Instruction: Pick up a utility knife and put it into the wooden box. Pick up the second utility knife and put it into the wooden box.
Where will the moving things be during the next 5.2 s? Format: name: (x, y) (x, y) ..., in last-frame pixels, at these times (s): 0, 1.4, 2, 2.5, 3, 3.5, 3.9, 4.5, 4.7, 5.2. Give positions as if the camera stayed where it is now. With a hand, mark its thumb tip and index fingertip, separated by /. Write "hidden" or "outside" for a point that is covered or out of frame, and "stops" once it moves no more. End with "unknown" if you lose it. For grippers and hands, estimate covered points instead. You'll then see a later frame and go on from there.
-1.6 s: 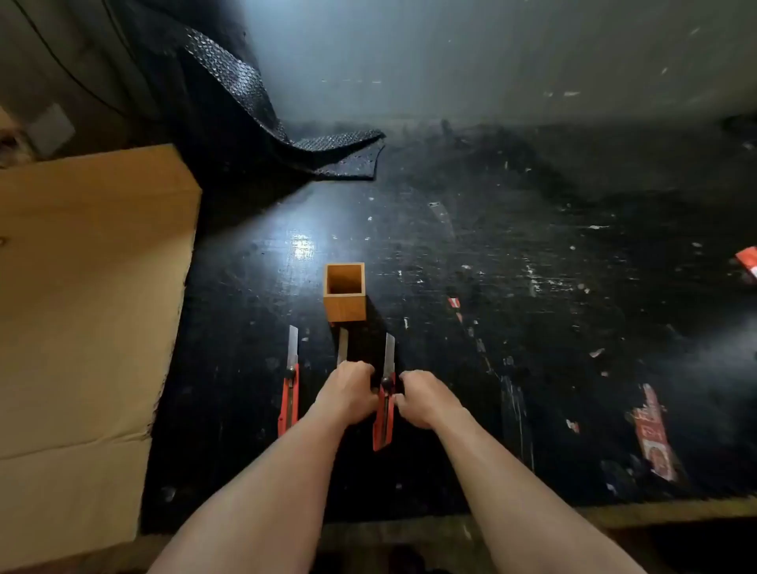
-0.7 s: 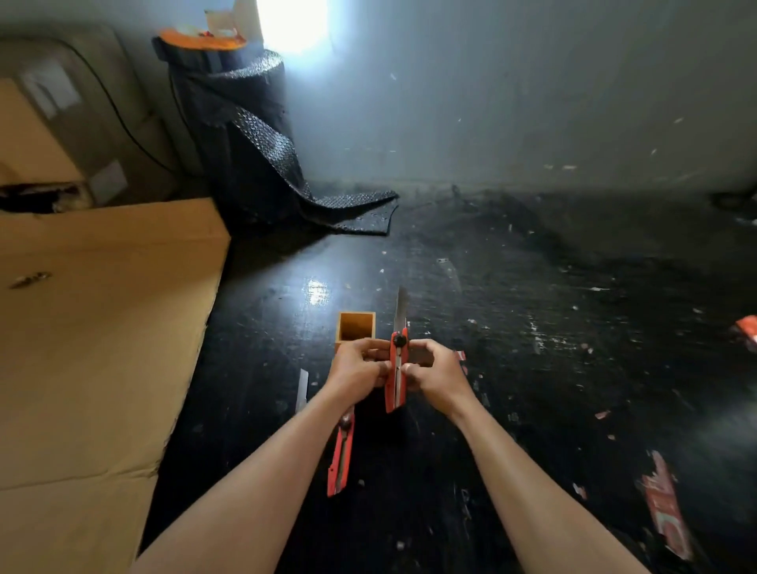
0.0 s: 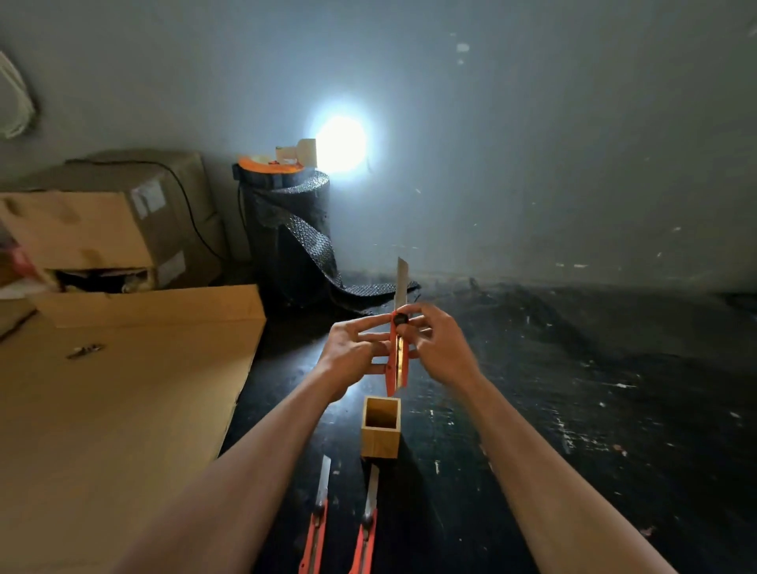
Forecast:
red utility knife: (399, 342) (389, 311) (388, 315) (386, 329) (395, 356) (389, 390) (387, 395) stops
left hand: (391, 348)/(398, 320) (381, 316)/(382, 288) (381, 321)/(383, 292) (377, 336)/(381, 307) (377, 379)/(369, 359) (387, 428)/(364, 389) (386, 427)/(365, 390) (361, 476)/(358, 451) (361, 520)/(363, 510) (370, 528)/(374, 505)
right hand: (401, 326)/(397, 314) (387, 339)/(389, 325) (387, 342)/(387, 327) (384, 341)/(394, 329) (397, 355)/(397, 351) (391, 388)/(388, 385) (394, 389)/(390, 386) (393, 455)/(396, 439) (381, 505)/(387, 487) (374, 523)/(377, 508)

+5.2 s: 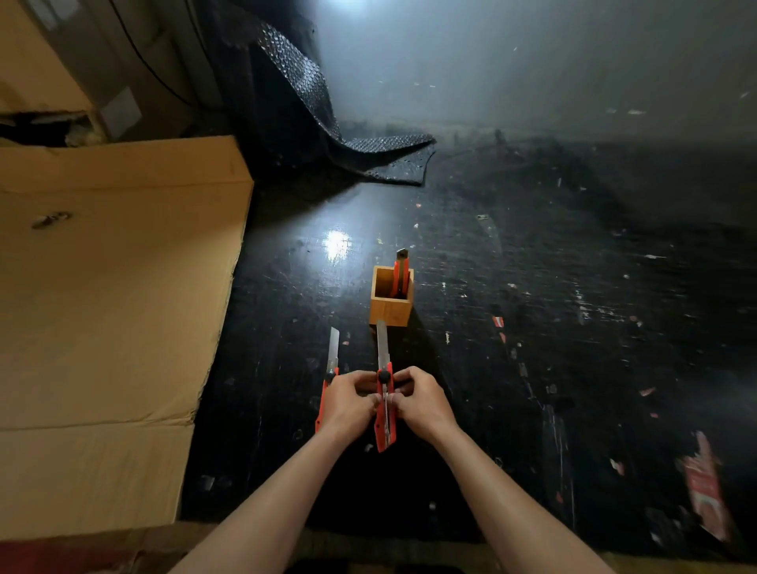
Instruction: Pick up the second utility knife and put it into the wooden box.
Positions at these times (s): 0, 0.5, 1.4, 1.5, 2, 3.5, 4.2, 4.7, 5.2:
red utility knife: (384, 398) (395, 282) (413, 175) (408, 168) (414, 157) (410, 189) (399, 264) (381, 277) (386, 263)
left hand: (382, 397)/(386, 377) (385, 295)/(393, 266) (403, 187)/(407, 145) (400, 178)/(402, 138) (402, 170)/(408, 129) (398, 203)/(408, 163) (397, 291)/(374, 259) (388, 302)/(379, 264) (373, 308)/(357, 279)
right hand: (386, 392)/(389, 380) (406, 283)/(409, 265) (419, 175)/(413, 173) (413, 180)/(409, 177) (409, 195)/(416, 180) (411, 175)/(426, 159) (402, 248)/(403, 247) (391, 263)/(388, 263) (381, 277)/(381, 273)

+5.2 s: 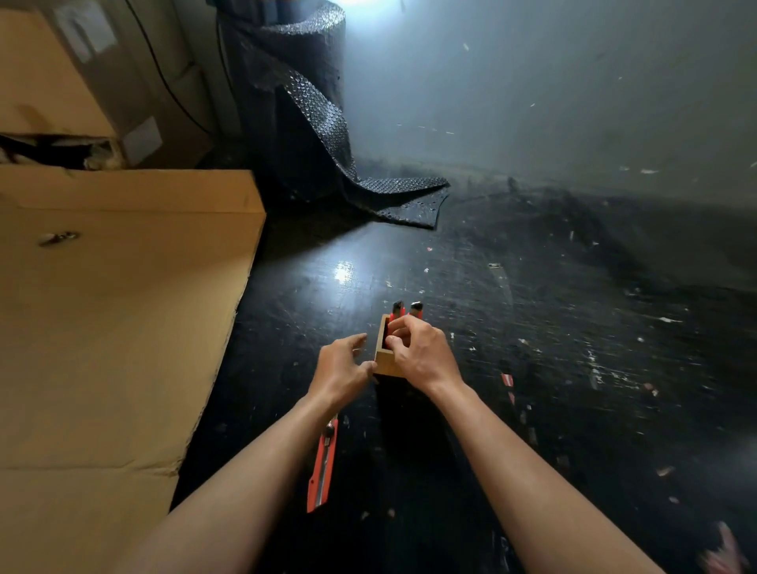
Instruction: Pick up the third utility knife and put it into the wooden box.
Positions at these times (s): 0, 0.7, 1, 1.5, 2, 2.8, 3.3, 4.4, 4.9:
red utility knife: (324, 457) (317, 461) (319, 465) (355, 362) (418, 286) (441, 244) (435, 236) (439, 235) (431, 238)
left hand: (379, 364)/(364, 330) (319, 473)/(326, 454) (318, 473)/(325, 448) (350, 376)/(355, 346) (392, 311)/(409, 269) (398, 282)/(429, 233) (408, 266)/(428, 222) (420, 256)/(426, 214) (413, 260)/(420, 219)
right hand: (390, 334)/(391, 328) (321, 483)/(319, 472) (326, 478)/(327, 461) (363, 379)/(367, 361) (428, 260)/(432, 229) (437, 217)/(432, 207) (426, 253)/(421, 237) (420, 271)/(434, 255) (420, 281)/(418, 256)

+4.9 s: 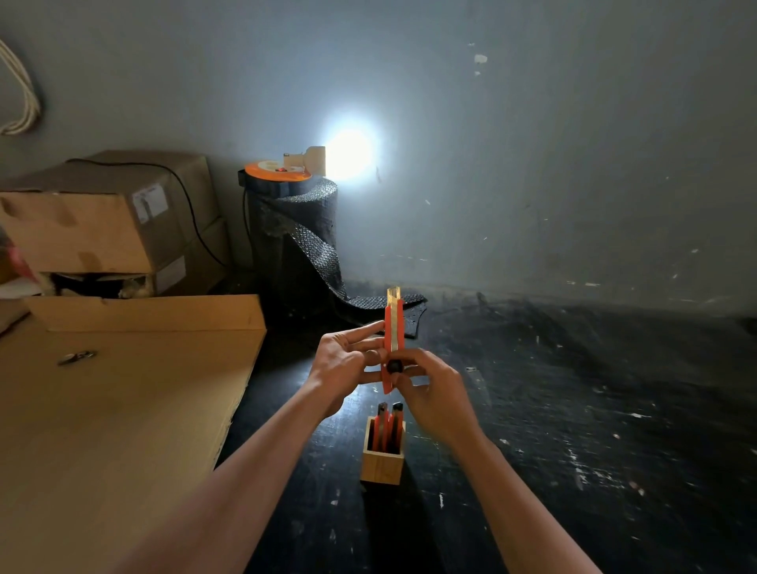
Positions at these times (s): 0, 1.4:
red utility knife: (393, 340) (397, 422)
left hand: (385, 358)/(389, 327) (390, 453)/(365, 412)
right hand: (391, 375)/(388, 355) (398, 421)/(396, 419)

